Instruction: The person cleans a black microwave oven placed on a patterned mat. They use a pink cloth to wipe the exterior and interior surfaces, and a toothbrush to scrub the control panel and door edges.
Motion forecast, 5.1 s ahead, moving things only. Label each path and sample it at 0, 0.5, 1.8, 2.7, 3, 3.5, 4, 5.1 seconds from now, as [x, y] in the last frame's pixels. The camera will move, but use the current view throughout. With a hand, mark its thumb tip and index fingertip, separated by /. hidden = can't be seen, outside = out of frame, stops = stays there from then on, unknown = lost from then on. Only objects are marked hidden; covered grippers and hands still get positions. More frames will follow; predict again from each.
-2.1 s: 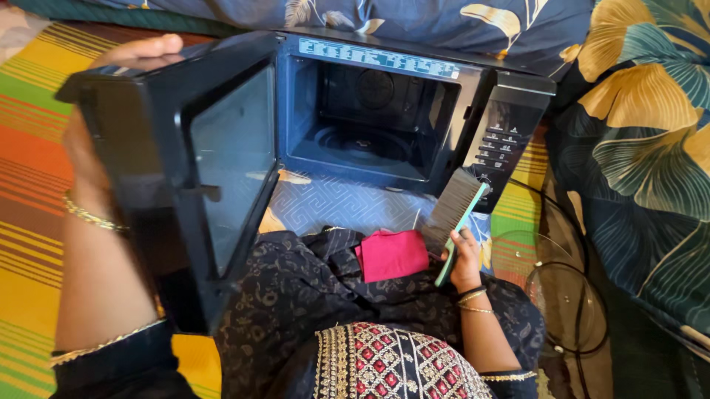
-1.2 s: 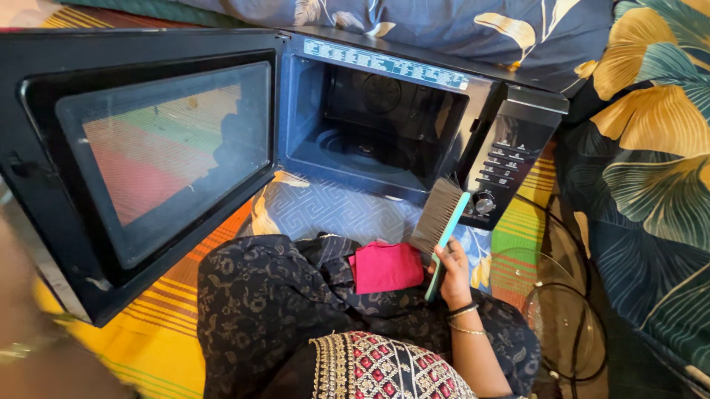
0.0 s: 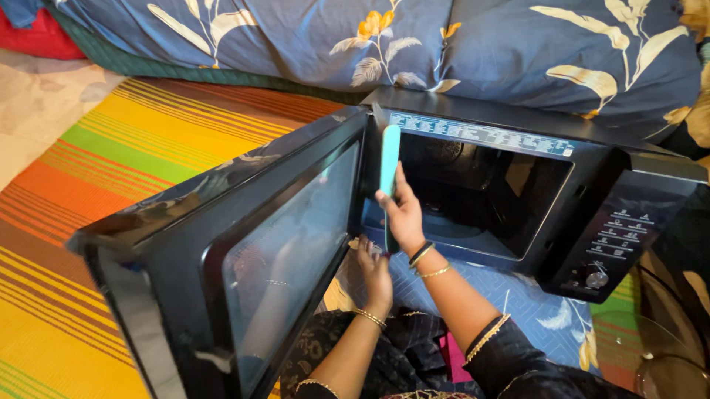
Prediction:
mint green hand brush: [386, 177] [382, 246] [535, 188] [472, 164] [413, 162] [617, 188] [576, 252] [401, 232]
left hand: [385, 253]/[362, 236] [352, 250]/[368, 240] [347, 252]/[367, 239] [350, 251]/[369, 239] [349, 250]/[366, 238] [356, 251]/[367, 237] [371, 257]/[368, 239] [353, 258]/[357, 244]
right hand: [377, 196]/[397, 163] [384, 261]/[387, 228] [511, 201]/[538, 177] [443, 189]/[470, 159] [393, 192]/[411, 150] [553, 208]/[603, 189] [520, 260]/[555, 243] [388, 234]/[398, 212]

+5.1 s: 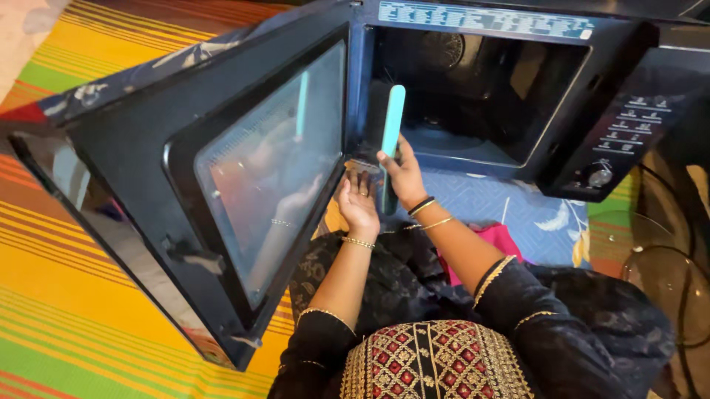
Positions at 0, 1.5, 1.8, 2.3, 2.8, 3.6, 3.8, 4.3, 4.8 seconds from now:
mint green hand brush: [388, 139] outside outside [605, 194] [625, 214] stops
pink cloth: [488, 246] [488, 246] [530, 266] [569, 254] [667, 42] outside outside outside outside
left hand: [344, 183]/[348, 169] [444, 239]/[451, 222] [478, 262]/[474, 228] [499, 243]/[488, 236] [595, 65]/[586, 61] [560, 25]/outside outside outside outside/[607, 18]
right hand: [378, 154]/[388, 129] [681, 203]/[709, 189] [672, 202]/[688, 198] [582, 209]/[591, 203] [616, 187]/[652, 170] [620, 177]/[652, 153] [652, 141]/[670, 121] outside/[671, 20] [679, 3]/[671, 24]

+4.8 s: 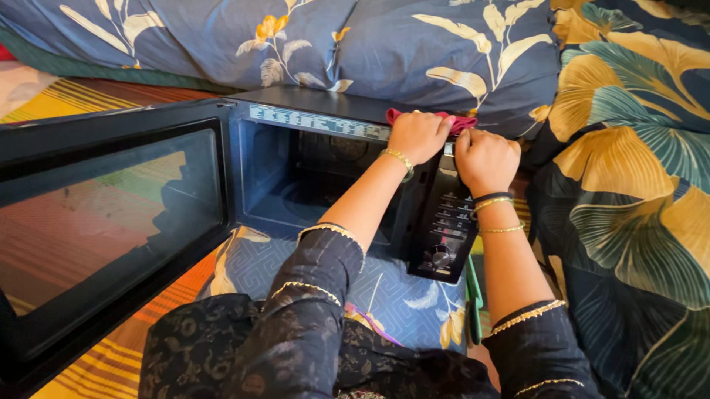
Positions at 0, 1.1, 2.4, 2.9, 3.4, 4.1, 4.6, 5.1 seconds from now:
pink cloth: [433, 120] [265, 102] [340, 118] [408, 130] [347, 120] [291, 107] [386, 128] [385, 130]
left hand: [453, 120]/[433, 135] [287, 99]/[273, 106] [345, 148]/[344, 122] [408, 140]/[414, 132] [358, 140]/[347, 123] [310, 116]/[300, 112] [409, 158]/[396, 123] [368, 139]/[376, 128]
right hand: [466, 131]/[470, 144] [472, 136]/[476, 148] [473, 138]/[470, 141] [473, 138]/[472, 143] [478, 143]/[473, 146] [477, 142]/[473, 146] stops

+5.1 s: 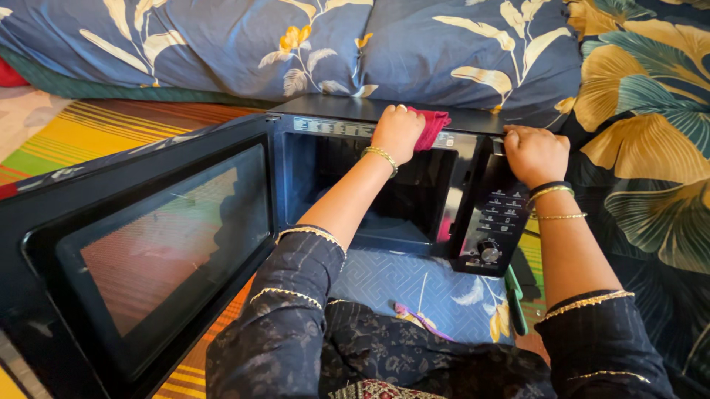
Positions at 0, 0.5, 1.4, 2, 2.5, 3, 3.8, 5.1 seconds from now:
pink cloth: [425, 125] [422, 125] [284, 115] [292, 109] [361, 125] [435, 134] [420, 210] [247, 224]
left hand: [408, 135]/[415, 124] [409, 142]/[420, 120] [333, 228]/[334, 208] [352, 252]/[358, 229] [348, 255]/[356, 229] [346, 255]/[355, 231] [341, 245]/[332, 225] [283, 242]/[286, 235]
right hand: [513, 131]/[509, 131] [509, 132]/[509, 133] [313, 133]/[319, 113] [321, 129]/[317, 105] [387, 144]/[392, 116] [453, 148]/[468, 117] [436, 209]/[450, 187] [301, 225]/[296, 199]

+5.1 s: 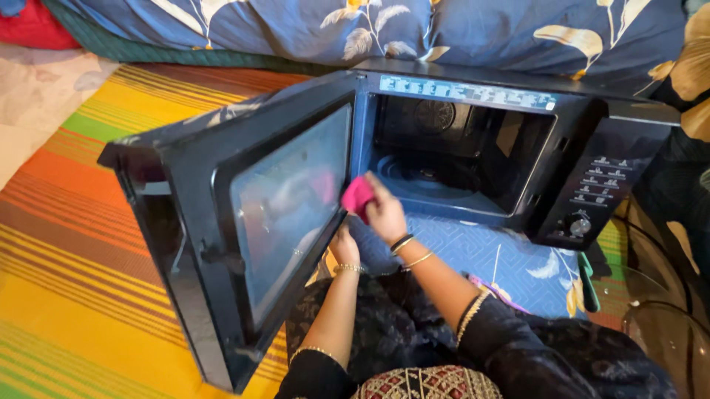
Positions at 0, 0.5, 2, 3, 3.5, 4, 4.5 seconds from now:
pink cloth: [357, 195] [357, 87] [554, 248] [538, 262] stops
pink and purple toothbrush: [498, 293] [498, 293] [498, 293] [555, 292] outside [604, 244] [534, 271]
left hand: [344, 220]/[344, 213] [351, 225]/[348, 212] [469, 322]/[484, 298] [427, 316]/[411, 276] [486, 284]/[470, 269] [578, 265]/[561, 242] [493, 245]/[490, 234]
right hand: [373, 201]/[369, 174] [361, 104]/[362, 78] [528, 284]/[543, 257] [549, 284]/[556, 281] outside [591, 252]/[593, 250] [547, 279]/[549, 268]

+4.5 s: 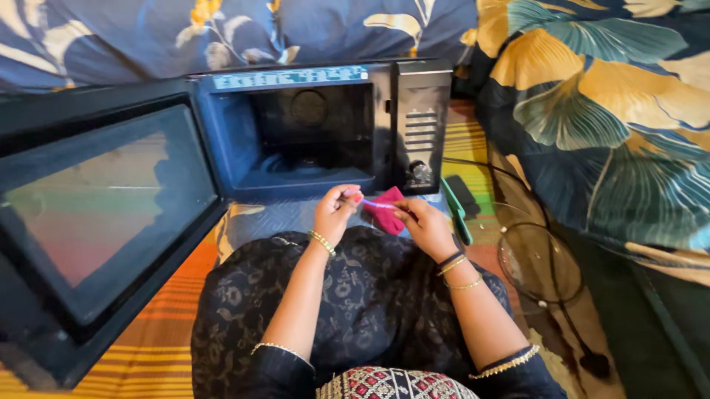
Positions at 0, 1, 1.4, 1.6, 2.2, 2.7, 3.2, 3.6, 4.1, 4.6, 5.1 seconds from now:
pink and purple toothbrush: [377, 204] [458, 128] [459, 125] [448, 126] [452, 134] [473, 131] [458, 139] [484, 137] [459, 149] [453, 153] [440, 157]
left hand: [357, 196]/[356, 188] [399, 200]/[394, 177] [416, 197]/[406, 169] [417, 197]/[409, 167] [409, 196]/[404, 167] [410, 197]/[405, 166] [411, 195]/[406, 166] [413, 196]/[400, 166] stops
right hand: [395, 212]/[397, 203] [468, 142]/[471, 143] [469, 139]/[472, 140] [463, 141]/[466, 139] [464, 145]/[466, 144] [481, 145]/[483, 144] [469, 151]/[472, 148] [492, 150]/[495, 148] [473, 158]/[475, 155] [471, 162]/[473, 159] [459, 166]/[461, 162]

